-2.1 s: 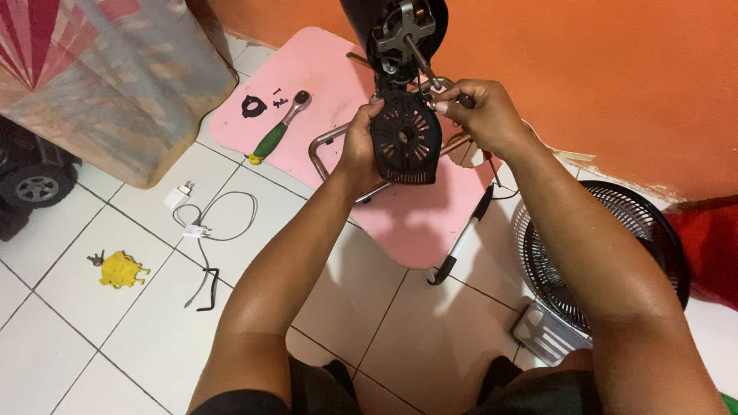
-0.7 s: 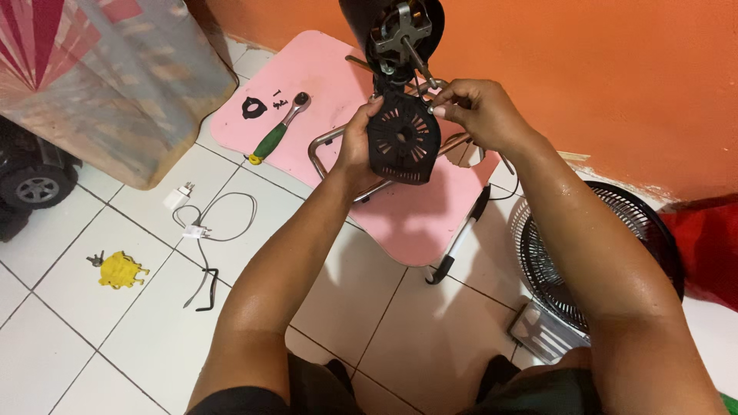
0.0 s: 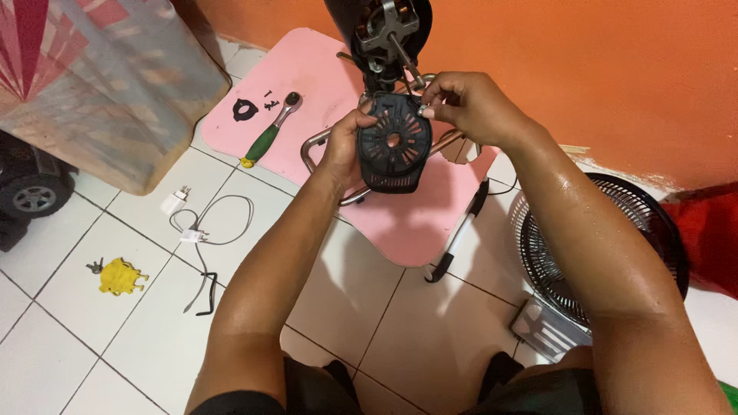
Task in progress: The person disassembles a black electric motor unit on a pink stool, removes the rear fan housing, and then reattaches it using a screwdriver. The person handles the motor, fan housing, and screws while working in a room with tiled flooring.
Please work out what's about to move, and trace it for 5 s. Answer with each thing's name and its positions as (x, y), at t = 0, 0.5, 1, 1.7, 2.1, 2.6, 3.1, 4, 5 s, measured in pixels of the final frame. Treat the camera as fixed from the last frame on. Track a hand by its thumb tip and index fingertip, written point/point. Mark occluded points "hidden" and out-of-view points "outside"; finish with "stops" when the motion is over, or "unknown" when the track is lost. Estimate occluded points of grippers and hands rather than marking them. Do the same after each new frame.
black vented plastic motor cover: (393, 142) (398, 149) (397, 148) (400, 147) (393, 147) (399, 154) (408, 155) stops
left hand: (372, 117)/(399, 100) (408, 120)/(404, 111) (414, 120)/(408, 116) (415, 120)/(408, 113) (395, 116)/(397, 103) (400, 132)/(398, 110) (411, 120)/(405, 108) (409, 117)/(404, 105) (377, 108)/(396, 109)

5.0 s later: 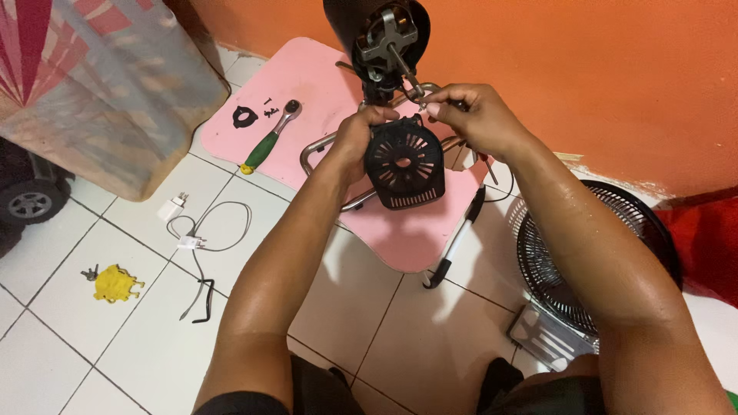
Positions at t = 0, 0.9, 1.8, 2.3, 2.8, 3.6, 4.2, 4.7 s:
black vented plastic motor cover: (405, 163) (402, 161) (401, 199) (403, 195) (402, 178) (350, 132) (382, 154) (428, 122)
black fan motor with metal stand: (381, 32) (381, 32) (381, 32) (381, 32) (382, 22) (374, 11) (378, 9) (367, 8)
screwdriver with red collar: (483, 157) (469, 153) (461, 154) (459, 154) (490, 159) hidden hidden hidden
left hand: (378, 115)/(396, 116) (383, 118)/(392, 114) (380, 181)/(387, 176) (358, 226)/(398, 195) (379, 203)/(390, 173) (348, 152)/(340, 152) (365, 177)/(370, 151) (433, 136)/(431, 124)
right hand: (431, 110)/(429, 110) (440, 97)/(433, 105) (439, 97)/(432, 102) (438, 102)/(430, 104) (449, 85)/(445, 87) (431, 90)/(431, 88) (434, 93)/(432, 90) (434, 87)/(426, 82)

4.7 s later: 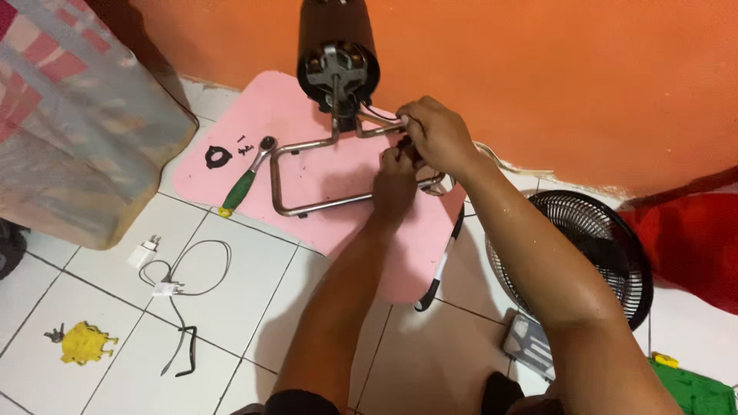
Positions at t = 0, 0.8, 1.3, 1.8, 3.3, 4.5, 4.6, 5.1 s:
black vented plastic motor cover: (407, 150) (393, 174) (366, 172) (361, 182) (291, 146) (305, 142) (304, 141) (299, 141)
black fan motor with metal stand: (338, 52) (380, 56) (377, 68) stops
screwdriver with red collar: hidden hidden (415, 182) (395, 216) (388, 216) (386, 222) stops
left hand: (414, 164)/(410, 152) (387, 193)/(377, 183) (352, 180)/(333, 164) (336, 175)/(345, 161) (273, 162)/(281, 135) (286, 159)/(274, 136) (286, 161)/(272, 140) (288, 164)/(266, 144)
right hand: (412, 123)/(403, 117) (406, 136)/(401, 130) (388, 158)/(383, 166) (365, 158)/(357, 165) (351, 163)/(344, 166) stops

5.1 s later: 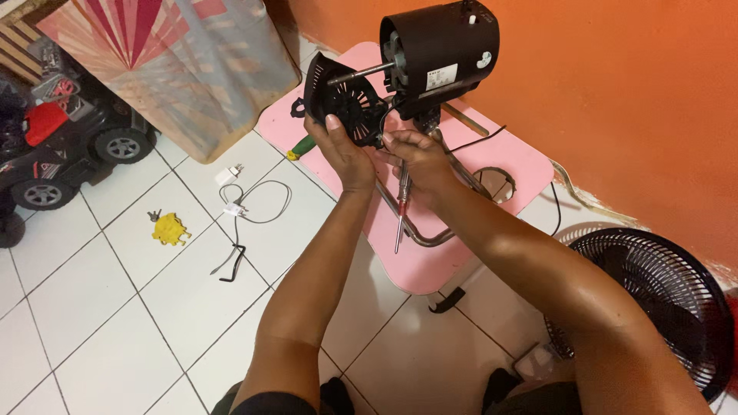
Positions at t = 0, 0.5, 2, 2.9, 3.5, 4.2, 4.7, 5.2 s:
black vented plastic motor cover: (345, 101) (345, 101) (357, 98) (358, 103) (360, 105) stops
screwdriver with red collar: (404, 202) (403, 199) (406, 196) (419, 197) (421, 199) (423, 197) (435, 123) (420, 123)
left hand: (327, 118)/(318, 98) (328, 117)/(319, 96) (346, 113)/(348, 99) (383, 138)/(362, 113) (378, 143)/(365, 113) (383, 138)/(365, 120) stops
right hand: (389, 139)/(388, 138) (390, 136)/(388, 138) (392, 133)/(393, 139) (399, 133)/(401, 136) (392, 141)/(398, 143) (407, 130)/(404, 134) (462, 105)/(465, 92) (448, 100)/(452, 95)

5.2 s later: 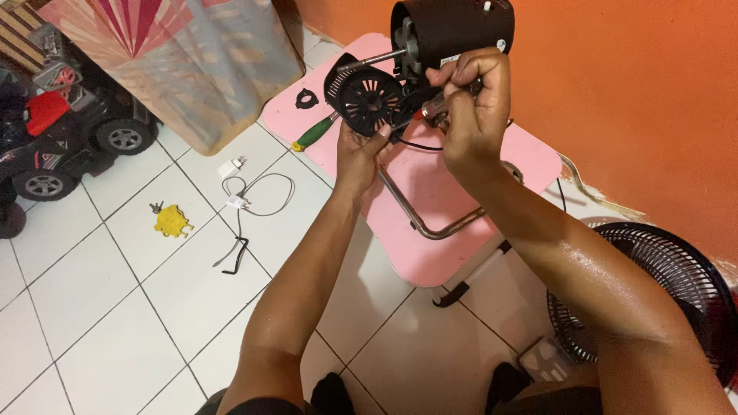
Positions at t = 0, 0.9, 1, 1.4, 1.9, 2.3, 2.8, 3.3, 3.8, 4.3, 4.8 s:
black vented plastic motor cover: (366, 98) (365, 100) (365, 97) (362, 98) (366, 97) (362, 95) (361, 97) (362, 94) (360, 89) (355, 88) (353, 88)
right hand: (455, 88)/(460, 83) (427, 85)/(436, 67) (421, 87)/(437, 67) (426, 109)/(449, 77) (423, 113)/(444, 79) (425, 107)/(450, 78) (429, 105)/(452, 76) (426, 116)/(453, 84) (432, 106)/(456, 82) (446, 99)/(458, 81) (440, 103)/(455, 86)

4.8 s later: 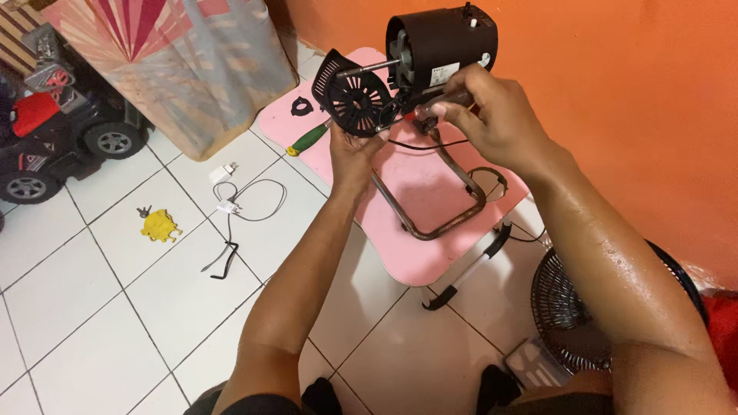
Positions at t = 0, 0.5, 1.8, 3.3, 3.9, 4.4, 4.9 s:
screwdriver with red collar: (424, 110) (427, 114) (427, 133) (421, 145) stops
left hand: (386, 134)/(361, 107) (387, 134)/(360, 103) (382, 136)/(349, 101) (382, 140)/(347, 103) (376, 139)/(340, 100) stops
right hand: (438, 109)/(451, 94) (444, 111)/(452, 99) (436, 144)/(449, 136) (439, 154)/(443, 153) (425, 146)/(430, 161) (427, 152)/(433, 158) (437, 155)/(438, 142)

